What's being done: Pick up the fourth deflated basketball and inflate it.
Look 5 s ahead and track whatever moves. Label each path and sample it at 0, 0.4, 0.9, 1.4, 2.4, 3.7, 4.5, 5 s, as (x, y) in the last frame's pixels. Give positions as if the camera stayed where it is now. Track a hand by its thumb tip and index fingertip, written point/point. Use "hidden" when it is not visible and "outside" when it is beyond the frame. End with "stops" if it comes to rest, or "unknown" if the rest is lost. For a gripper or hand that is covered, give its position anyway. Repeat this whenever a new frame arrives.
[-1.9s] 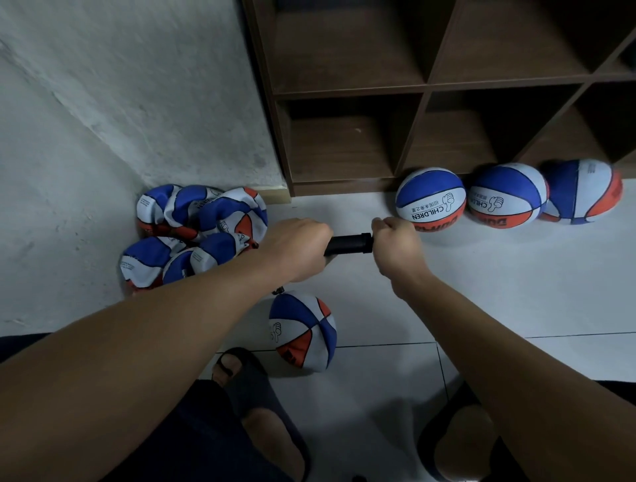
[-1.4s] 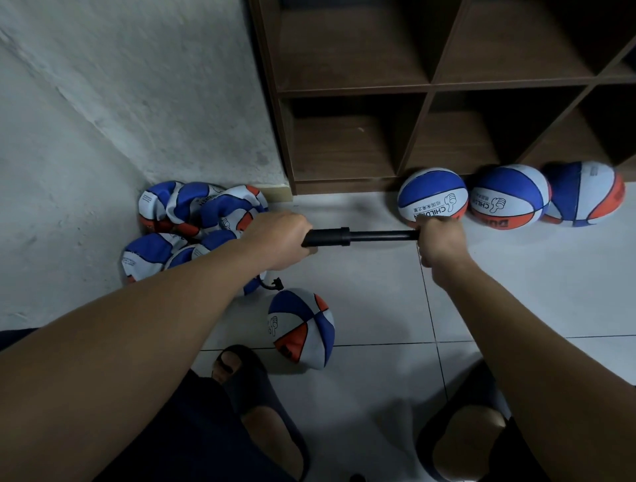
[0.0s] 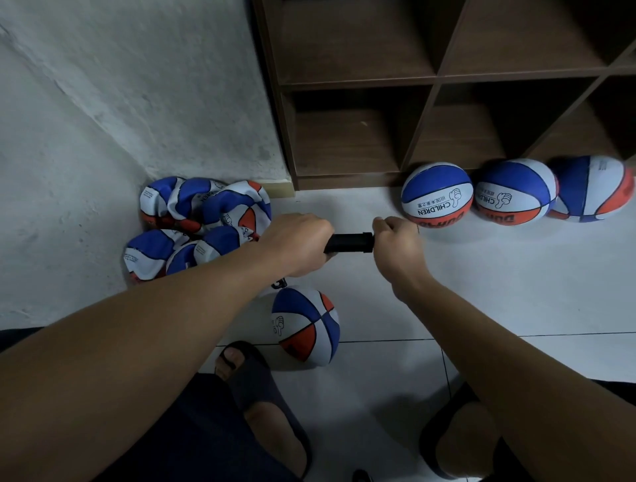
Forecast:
black hand air pump: (347, 242) (339, 234) (347, 242) (333, 230) (328, 224) (344, 234) (338, 231) (348, 237)
left hand: (333, 244)/(321, 245) (326, 240)/(312, 241) (333, 244)/(322, 245) (323, 235)/(308, 233) (310, 228)/(299, 232) (335, 236)/(316, 240) (330, 242)/(312, 244) (337, 243)/(320, 244)
right hand: (382, 218)/(375, 237) (402, 212)/(399, 227) (389, 215)/(379, 232) (410, 209)/(408, 218) (422, 202)/(422, 212) (399, 211)/(389, 226) (424, 212)/(417, 217) (380, 216)/(373, 232)

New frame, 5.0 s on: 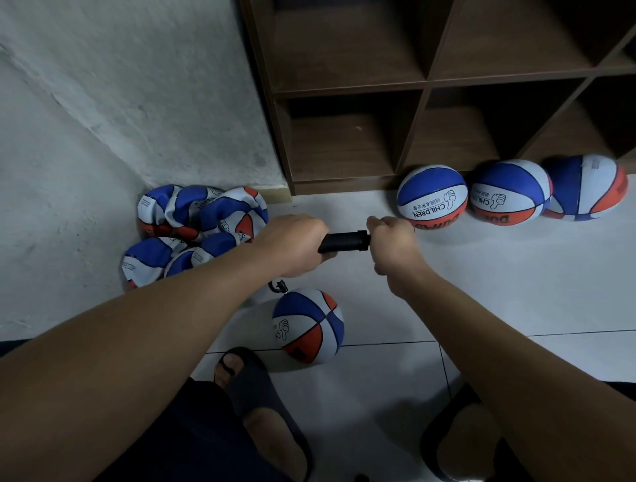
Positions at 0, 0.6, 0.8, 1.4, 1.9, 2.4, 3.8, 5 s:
black hand air pump: (343, 241) (340, 239) (342, 247) (330, 234) (343, 241) (326, 240) (343, 241) (329, 233)
left hand: (333, 248)/(315, 249) (328, 246)/(313, 248) (330, 250)/(315, 251) (318, 244)/(302, 245) (330, 246)/(315, 249) (312, 246)/(296, 250) (325, 242)/(317, 245) (312, 235)/(301, 242)
right hand: (374, 220)/(368, 236) (395, 218)/(387, 228) (373, 232)/(366, 244) (424, 213)/(424, 214) (376, 215)/(369, 231) (411, 222)/(405, 233) (375, 217)/(368, 236) (404, 212)/(398, 226)

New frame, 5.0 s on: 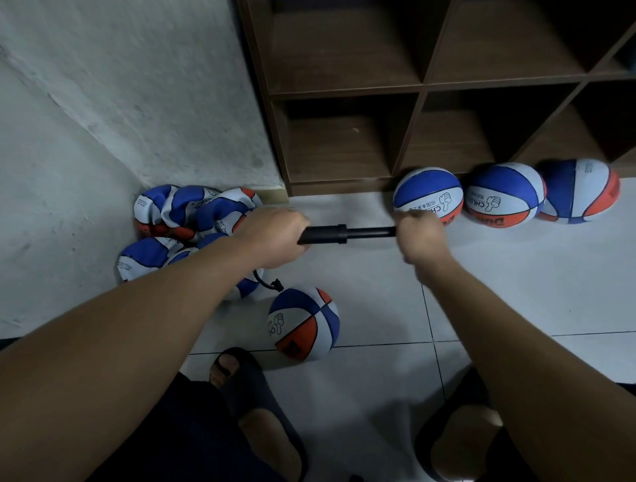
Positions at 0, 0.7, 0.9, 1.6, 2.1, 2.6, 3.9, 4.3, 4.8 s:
black hand air pump: (325, 235) (342, 243) (336, 240) (337, 245) (318, 224) (338, 237) (341, 244) (331, 244) (343, 244)
left hand: (308, 236)/(296, 243) (324, 244)/(318, 245) (318, 240)/(306, 245) (324, 247)/(309, 253) (302, 234)/(290, 238) (328, 241)/(314, 246) (327, 253)/(313, 254) (319, 249)/(302, 254) (330, 250)/(315, 251)
right hand: (399, 214)/(393, 228) (375, 216)/(369, 236) (387, 216)/(383, 237) (374, 218)/(366, 238) (424, 202)/(427, 218) (379, 206)/(370, 226) (382, 218)/(378, 238) (397, 219)/(388, 234) (373, 217)/(369, 237)

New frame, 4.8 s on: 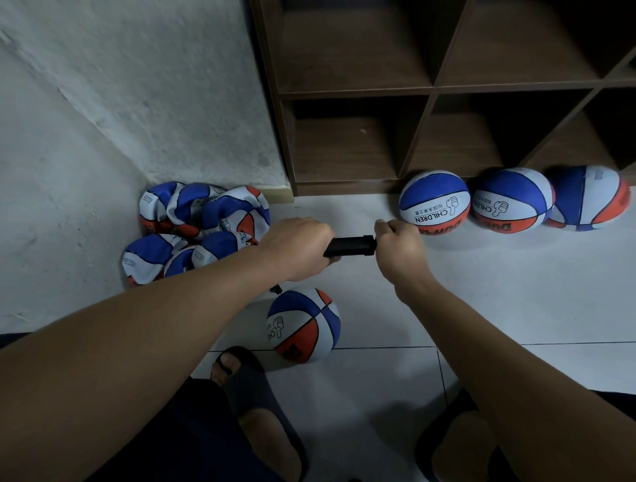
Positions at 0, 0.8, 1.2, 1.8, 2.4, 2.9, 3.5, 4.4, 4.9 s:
black hand air pump: (349, 246) (346, 243) (327, 234) (349, 245) (330, 235) (343, 240) (338, 241) (332, 238) (345, 239)
left hand: (336, 251)/(321, 253) (333, 247)/(320, 246) (315, 243)/(299, 246) (332, 250)/(319, 253) (316, 245)/(300, 250) (331, 248)/(318, 252) (328, 251)/(313, 256) (318, 244)/(305, 247) (329, 241)/(321, 241)
right hand: (381, 220)/(376, 240) (379, 215)/(372, 235) (410, 214)/(407, 227) (384, 219)/(375, 237) (418, 210)/(414, 225) (377, 211)/(370, 231) (403, 210)/(392, 226) (414, 215)/(405, 225) (379, 214)/(371, 231)

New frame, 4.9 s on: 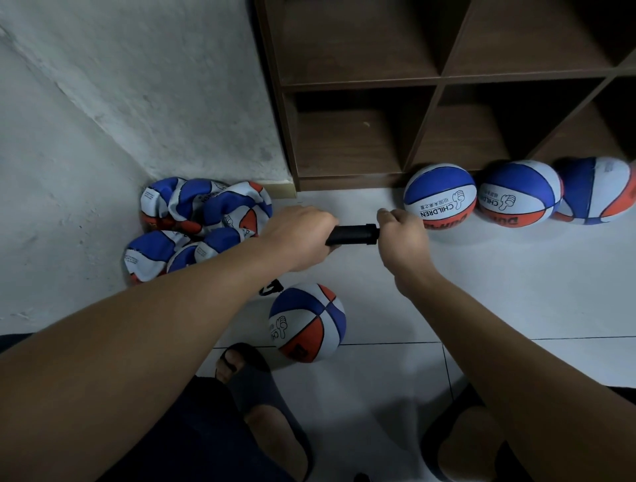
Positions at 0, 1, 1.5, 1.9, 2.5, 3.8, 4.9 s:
black hand air pump: (351, 235) (350, 232) (329, 233) (348, 235) (340, 233) (350, 236) (348, 242)
left hand: (334, 237)/(326, 236) (334, 235)/(324, 239) (318, 237)/(302, 242) (336, 240)/(320, 245) (328, 240)/(312, 242) (333, 240)/(321, 244) (330, 244)/(318, 248)
right hand: (385, 209)/(377, 227) (384, 204)/(379, 224) (419, 211)/(413, 225) (384, 207)/(376, 227) (417, 212)/(408, 223) (385, 215)/(380, 231) (383, 221)/(372, 239)

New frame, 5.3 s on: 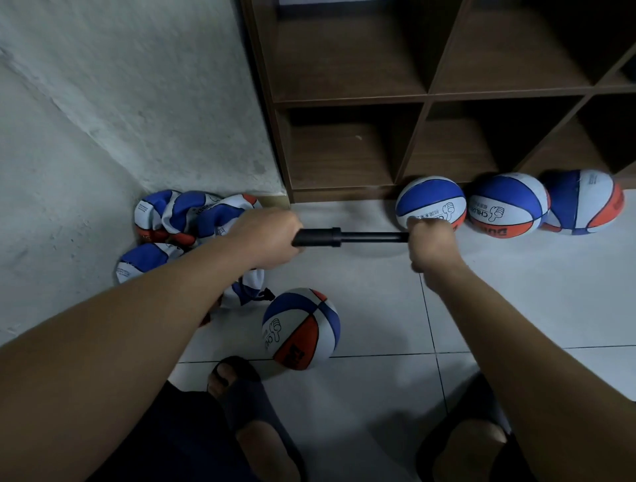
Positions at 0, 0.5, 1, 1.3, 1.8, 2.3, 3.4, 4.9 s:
black hand air pump: (320, 238) (341, 247) (323, 237) (325, 242) (337, 248) (330, 241) (332, 247) (336, 245)
left hand: (302, 242)/(289, 248) (319, 249)/(311, 253) (304, 246)/(293, 247) (309, 249)/(294, 254) (322, 256)/(309, 257) (315, 248)/(301, 253) (312, 249)/(301, 256) (315, 248)/(304, 249)
right hand: (413, 229)/(406, 238) (379, 224)/(372, 244) (403, 223)/(399, 231) (395, 222)/(387, 235) (373, 226)/(364, 243) (406, 217)/(397, 231) (393, 223)/(384, 239) (383, 202)/(358, 231)

